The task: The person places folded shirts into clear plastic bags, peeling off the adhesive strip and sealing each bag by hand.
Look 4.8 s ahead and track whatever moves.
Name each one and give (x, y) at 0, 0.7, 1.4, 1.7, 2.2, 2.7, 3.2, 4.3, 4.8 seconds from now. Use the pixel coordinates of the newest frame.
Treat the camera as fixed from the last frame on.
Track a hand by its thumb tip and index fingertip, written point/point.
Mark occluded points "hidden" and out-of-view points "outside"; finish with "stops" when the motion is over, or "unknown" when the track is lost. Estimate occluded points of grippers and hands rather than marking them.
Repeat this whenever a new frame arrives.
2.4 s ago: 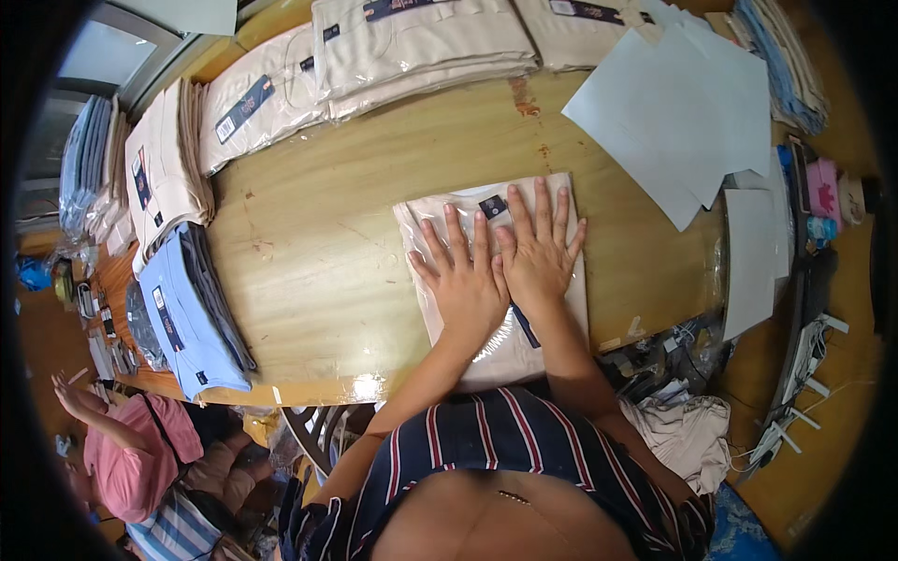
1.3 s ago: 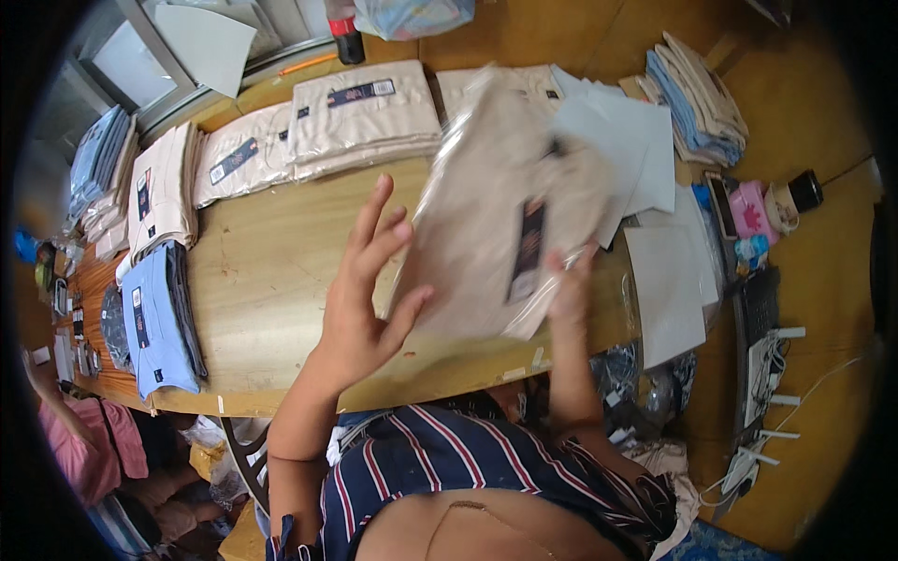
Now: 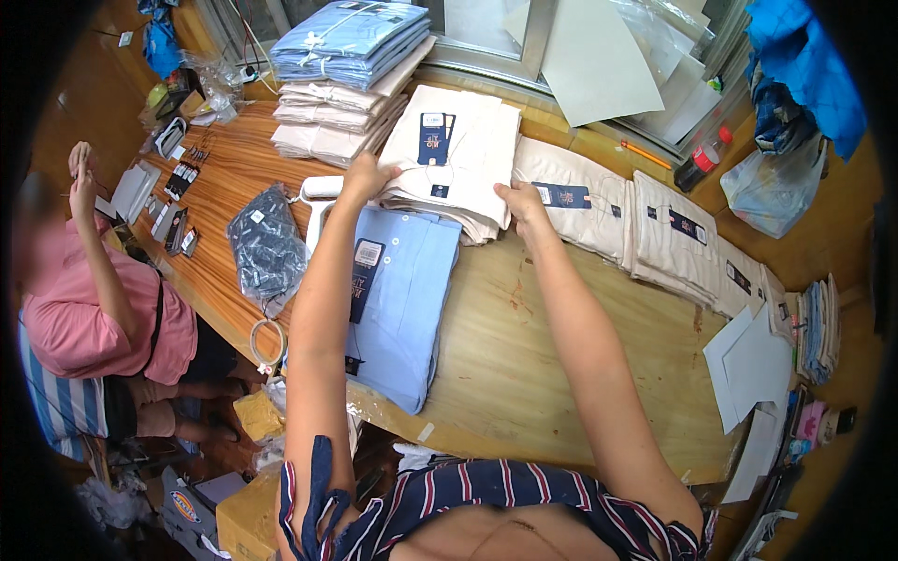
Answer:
folded cream shirt with navy tags: (452, 149) (456, 147) (454, 148) (499, 206) (560, 363) (586, 375) stops
clear plastic bag: (753, 458) (753, 458) (753, 458) (753, 458) (753, 458) (680, 418) (647, 394) stops
white paper sheet: (754, 452) (754, 452) (754, 452) (754, 452) (754, 452) (684, 410) (660, 374) (670, 378) (670, 380)
left hand: (401, 168)/(374, 171) (401, 164)/(375, 186) (394, 158)/(370, 147) (402, 224)/(391, 213) (509, 405)/(502, 386) (657, 405)/(657, 367) (670, 432)/(682, 429) (674, 451)/(683, 441) (678, 449)/(688, 438)
right hand: (493, 185)/(496, 183) (489, 177)/(482, 178) (484, 182)/(484, 165) (530, 246)/(539, 217) (731, 423)/(728, 424) (641, 428)/(651, 409) (676, 461)/(684, 444) (686, 452)/(690, 448) (678, 482)/(681, 480)

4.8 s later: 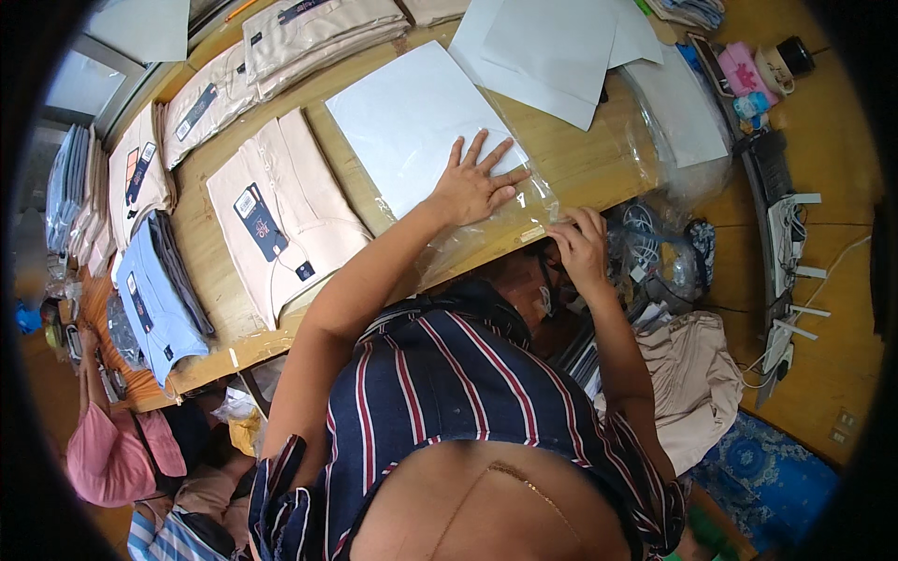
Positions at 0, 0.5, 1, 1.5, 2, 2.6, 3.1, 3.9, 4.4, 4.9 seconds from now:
clear plastic bag: (438, 157) (437, 159) (441, 158) (440, 157) (470, 178) (504, 212) (276, 243) (329, 209) (226, 93) (151, 68)
white paper sheet: (424, 129) (423, 129) (421, 129) (420, 129) (458, 168) (512, 207) (600, 41) (567, 41) stops
left hand: (514, 191)/(526, 169) (488, 207)/(503, 175) (491, 199)/(503, 168) (491, 197)/(502, 167) (553, 211)/(558, 193) (438, 159)/(431, 166) (252, 334)/(254, 340) (266, 133)/(251, 137) (121, 135)/(120, 112) unknown
right hand: (557, 230)/(558, 225) (515, 223)/(511, 196) (519, 259)/(524, 238) (495, 272)/(489, 268) (572, 252)/(582, 237) (590, 239)/(596, 222) (648, 105)/(684, 92) (352, 128)/(339, 115) (295, 12)/(267, 29) unknown

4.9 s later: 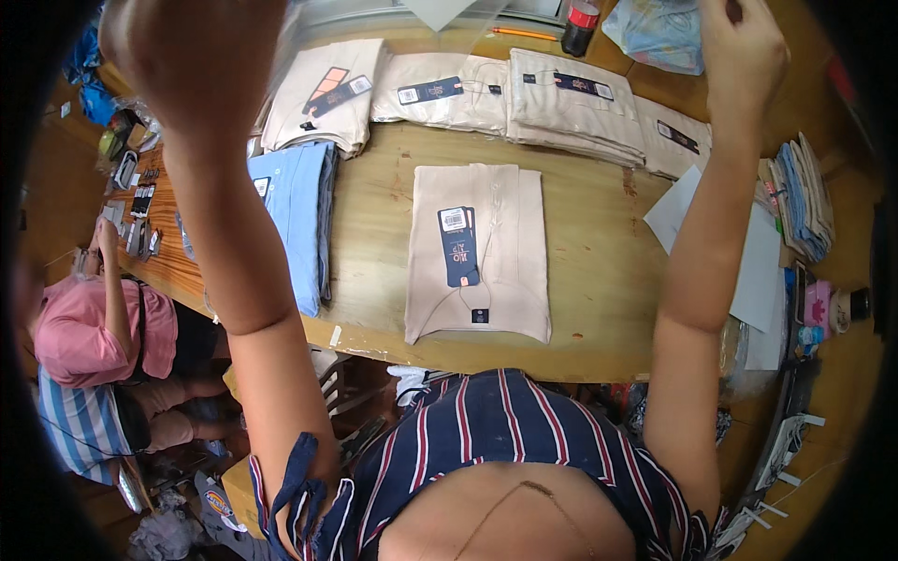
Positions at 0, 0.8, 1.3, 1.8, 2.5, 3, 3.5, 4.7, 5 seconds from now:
folded cream shirt with navy tags: (478, 252) (478, 252) (478, 252) (478, 252) (478, 252) (478, 252) (478, 252) (620, 248) (589, 261)
clear plastic bag: (477, 35) (437, 46) (471, 94) (473, 119) (470, 166) (469, 164) (483, 298) (630, 247) (587, 269)
right hand: outside (558, 34)/(539, 25) (542, 148)/(536, 145) (534, 160)/(543, 153) (539, 195)/(543, 190) (541, 218)/(544, 213) (566, 372)/(569, 374) (708, 247)/(709, 237) (629, 342)/(627, 339)

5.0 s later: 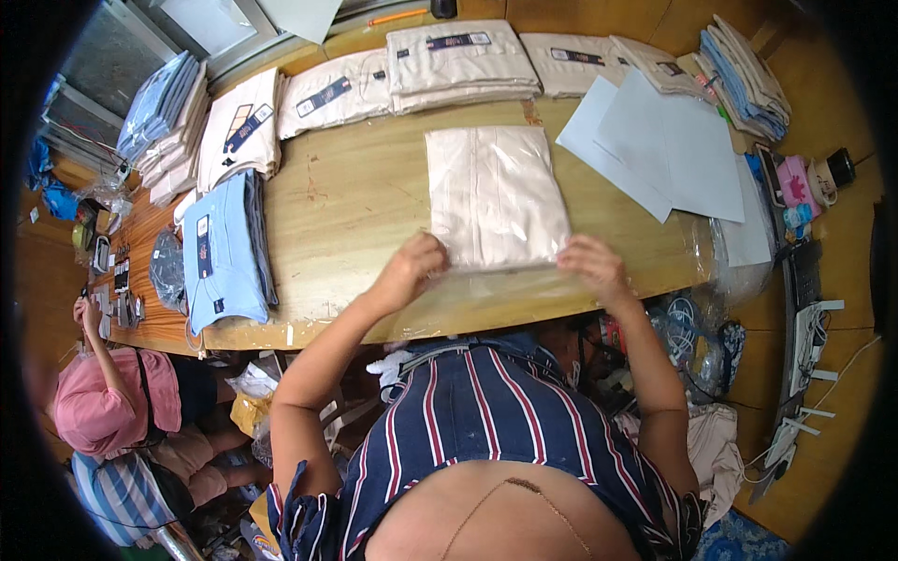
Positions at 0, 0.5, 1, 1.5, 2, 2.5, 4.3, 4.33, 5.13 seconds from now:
folded cream shirt with navy tags: (495, 196) (497, 219) (500, 214) (503, 213) (500, 211) (500, 226) (495, 248) (482, 236) (350, 80)
clear plastic bag: (495, 205) (496, 219) (500, 215) (503, 213) (500, 211) (500, 226) (495, 248) (482, 236) (350, 80)
left hand: (438, 279)/(436, 270) (433, 261)/(431, 278) (437, 257)/(429, 262) (429, 247)/(413, 219) (459, 277)/(427, 240) (420, 262)/(417, 250) (423, 480)/(406, 480) (414, 479)/(396, 479) (258, 396)/(250, 389)
right hand: (571, 267)/(566, 264) (576, 255)/(573, 262) (575, 247)/(583, 239) (585, 247)/(593, 221) (564, 264)/(585, 232) (603, 258)/(611, 235) (491, 176)/(473, 161) (483, 160)/(464, 143) (294, 127)/(298, 119)

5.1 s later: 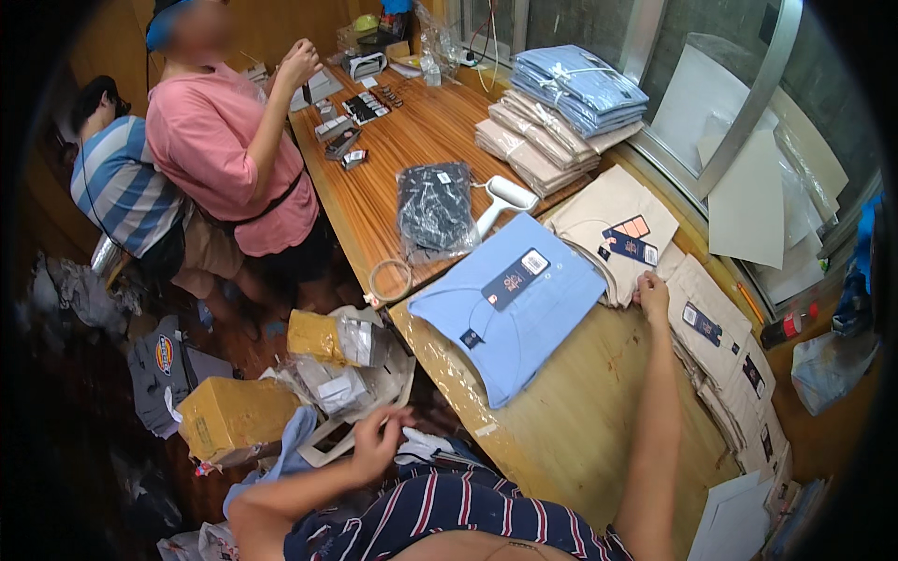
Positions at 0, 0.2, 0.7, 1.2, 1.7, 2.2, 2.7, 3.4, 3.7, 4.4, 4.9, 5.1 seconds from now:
folded cream shirt with navy and orange tags: (615, 231) (618, 233) (624, 233) (621, 227) (642, 425) (624, 454) (629, 454) (638, 472) (641, 466) stops
left hand: (399, 417)/(400, 404) (510, 243)/(514, 236) (574, 225)/(559, 214) (577, 201)/(578, 184) (559, 435)/(562, 422) (588, 485)/(603, 468) (608, 517)/(630, 509) (606, 541)/(627, 536) (607, 560)/(625, 560) (654, 529)/(681, 513) (640, 560)/outside outside
right hand: (642, 280)/(646, 275) (635, 283)/(644, 282) (634, 282)/(633, 282) (640, 269)/(635, 268) (629, 486)/(632, 466) outside outside outside outside (630, 550)/(642, 544) outside outside

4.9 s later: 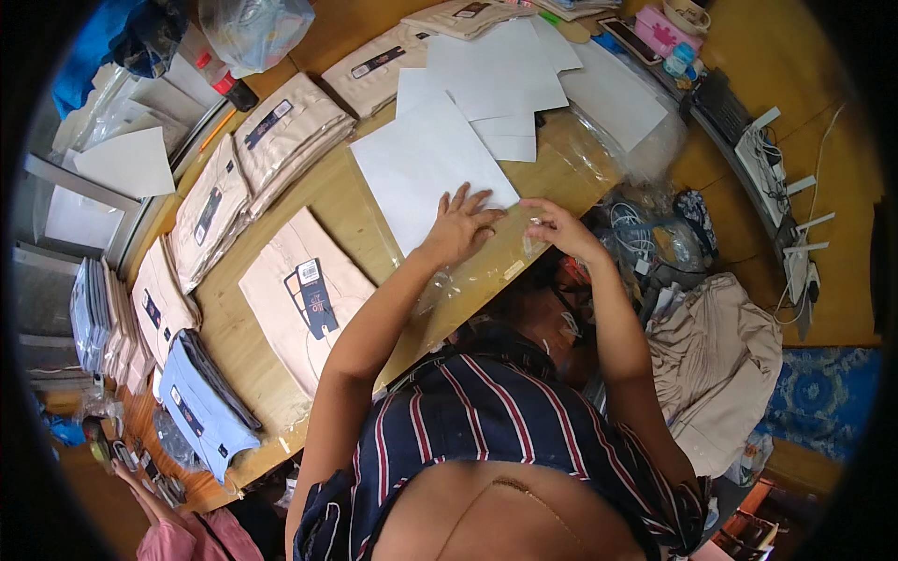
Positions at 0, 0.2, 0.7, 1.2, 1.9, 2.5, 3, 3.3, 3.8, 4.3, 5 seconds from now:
clear plastic bag: (442, 196) (444, 188) (443, 185) (448, 185) (438, 201) (426, 207) (416, 212) (450, 233) (472, 235) (482, 239) (321, 319)
white paper sheet: (431, 174) (430, 166) (429, 167) (431, 168) (427, 172) (427, 173) (427, 174) (449, 217) (469, 228) (488, 237) (459, 110)
left hand: (486, 235)/(497, 214) (501, 243)/(505, 211) (504, 239)/(510, 213) (502, 233)/(510, 211) (483, 240)/(495, 216) unknown
right hand: (532, 232)/(522, 207) (532, 227)/(526, 206) (534, 228)/(532, 219) (538, 230)/(538, 227) (551, 267)/(556, 242) (507, 292)/(507, 267) (504, 316)/(497, 308) (566, 302)/(564, 295) (560, 283)/(555, 265) (555, 271)/(551, 266) (479, 169)/(486, 138)

